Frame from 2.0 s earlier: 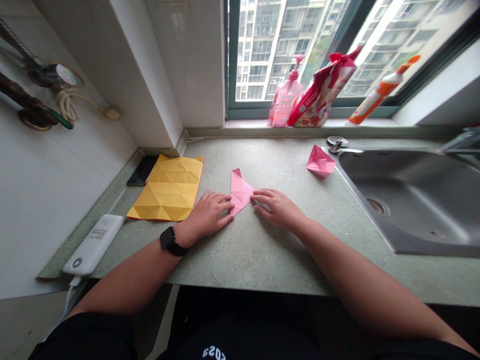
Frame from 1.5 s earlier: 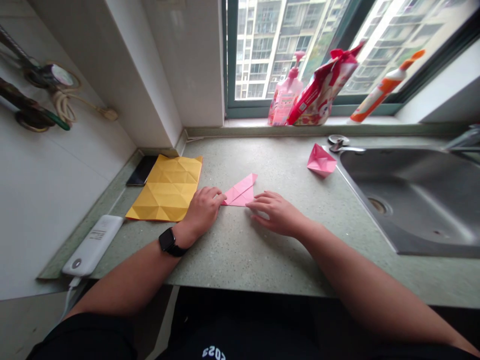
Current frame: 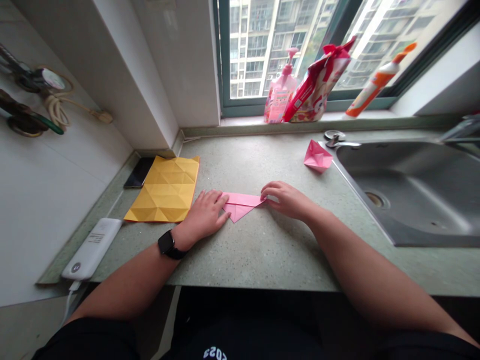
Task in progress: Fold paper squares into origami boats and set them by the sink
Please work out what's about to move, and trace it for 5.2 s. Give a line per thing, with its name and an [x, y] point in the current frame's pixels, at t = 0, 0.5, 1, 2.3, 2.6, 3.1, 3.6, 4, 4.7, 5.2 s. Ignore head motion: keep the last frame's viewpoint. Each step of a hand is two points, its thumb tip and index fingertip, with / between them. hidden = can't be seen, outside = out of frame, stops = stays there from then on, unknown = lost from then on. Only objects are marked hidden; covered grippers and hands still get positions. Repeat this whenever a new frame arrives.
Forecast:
left hand: [229, 213]/[229, 199] [233, 216]/[235, 200] [242, 229]/[249, 210] [243, 235]/[250, 214] [243, 235]/[250, 213] [243, 236]/[251, 215] [210, 191]/[215, 188] [217, 199]/[221, 198] [237, 224]/[234, 208] [236, 220]/[241, 212]
right hand: [267, 201]/[261, 203] [258, 205]/[255, 208] [257, 204]/[253, 204] [261, 202]/[260, 181] [250, 206]/[248, 185] [261, 203]/[260, 181] [262, 191]/[256, 185] [260, 195]/[253, 191] [255, 197]/[248, 199] [250, 202]/[244, 202]

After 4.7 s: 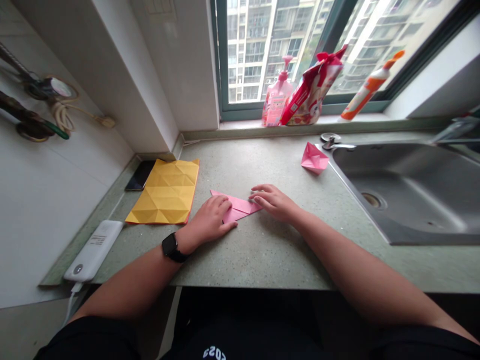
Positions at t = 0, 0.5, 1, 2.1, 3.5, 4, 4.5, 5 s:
pink folded origami paper: [237, 207] [241, 208] [244, 208] [236, 197] [240, 207] stops
left hand: [236, 225]/[233, 210] [236, 221]/[240, 213] [235, 219]/[238, 212] [234, 207]/[229, 180] [222, 214]/[239, 210] [236, 215]/[237, 205] [240, 214]/[238, 194] [240, 215]/[237, 194]
right hand: [253, 198]/[246, 201] [248, 204]/[243, 204] [247, 205]/[249, 208] [243, 204]/[240, 198] [257, 205]/[245, 204] [241, 214]/[235, 199] [241, 215]/[233, 197] [240, 213]/[234, 192]

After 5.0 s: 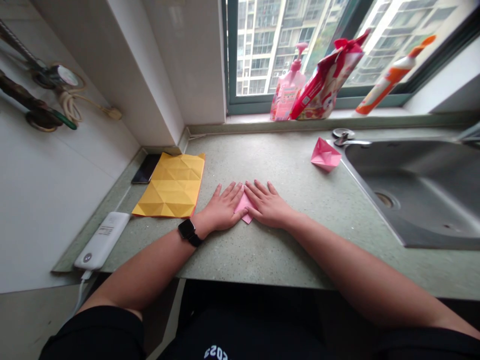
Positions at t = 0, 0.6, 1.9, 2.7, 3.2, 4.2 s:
right hand: [246, 208]/[241, 188] [245, 208]/[245, 188] [247, 208]/[248, 186] [253, 203]/[249, 185] [253, 219]/[246, 209] [256, 210]/[249, 211]

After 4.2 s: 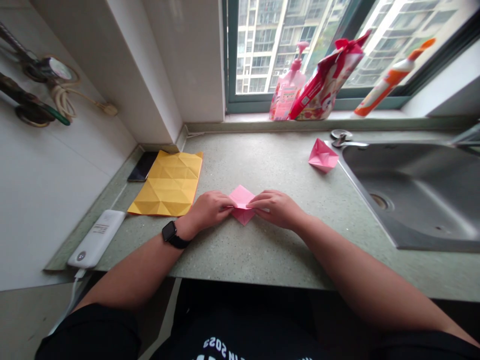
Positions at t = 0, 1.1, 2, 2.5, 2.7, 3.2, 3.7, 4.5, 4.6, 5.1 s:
pink folded origami paper: [241, 204] [244, 211] [247, 211] [248, 211] [247, 211] [247, 210] [248, 209] [246, 208] stops
left hand: [232, 210]/[237, 210] [235, 201]/[233, 202] [239, 207]/[245, 205] [238, 212]/[249, 211] [237, 212]/[247, 211] [233, 211]/[245, 211] [236, 208]/[246, 209] [236, 208]/[241, 213] [235, 208]/[242, 213] [219, 209]/[228, 214]
right hand: [253, 209]/[245, 211] [249, 199]/[250, 202] [250, 200]/[246, 199] [247, 202]/[243, 196] [246, 204]/[243, 195] [256, 205]/[255, 186] [264, 193]/[258, 189] [255, 203]/[249, 199] [253, 203]/[246, 201] [249, 211]/[241, 208]

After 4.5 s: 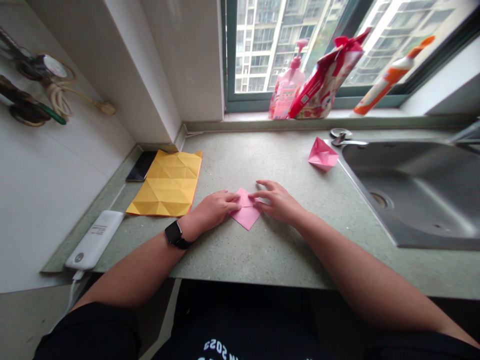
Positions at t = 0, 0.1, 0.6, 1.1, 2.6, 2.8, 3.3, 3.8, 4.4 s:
pink folded origami paper: [246, 208] [246, 208] [243, 207] [242, 208] [244, 209] [245, 209] [245, 200] [244, 197] [244, 196]
left hand: [235, 208]/[241, 212] [234, 208]/[242, 212] [218, 209]/[227, 213] [224, 205]/[235, 202] [237, 224]/[238, 213] [239, 222]/[240, 220] [234, 206]/[236, 209] [233, 200]/[234, 198] [229, 194]/[230, 197]
right hand: [254, 202]/[248, 199] [252, 203]/[245, 200] [249, 211]/[241, 207] [250, 212]/[241, 208] [256, 212]/[250, 210] [256, 211]/[249, 209] [255, 214]/[250, 210] [259, 198]/[252, 199] [262, 193]/[259, 196]

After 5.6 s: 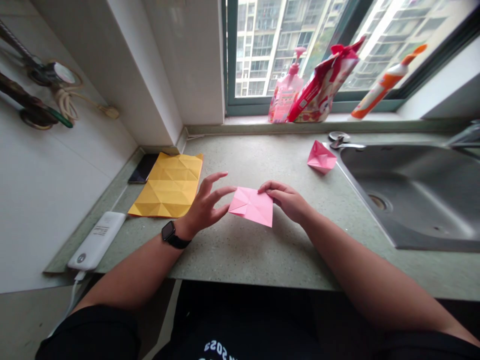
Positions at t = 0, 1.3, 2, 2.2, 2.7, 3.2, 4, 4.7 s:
pink folded origami paper: [252, 206] [243, 198] [242, 205] [241, 205] [245, 204] stops
left hand: [232, 204]/[236, 192] [235, 207]/[238, 208] [236, 203]/[233, 206] [235, 203]/[235, 200] [240, 210]/[243, 210] [243, 210]/[250, 213] [240, 211]/[246, 212] [237, 212]/[244, 215]
right hand: [265, 193]/[258, 195] [255, 205]/[250, 207] [249, 202]/[251, 206] [249, 202]/[251, 204] [250, 200]/[248, 198] [249, 204]/[247, 203] [247, 207]/[249, 203] [246, 208]/[247, 192]

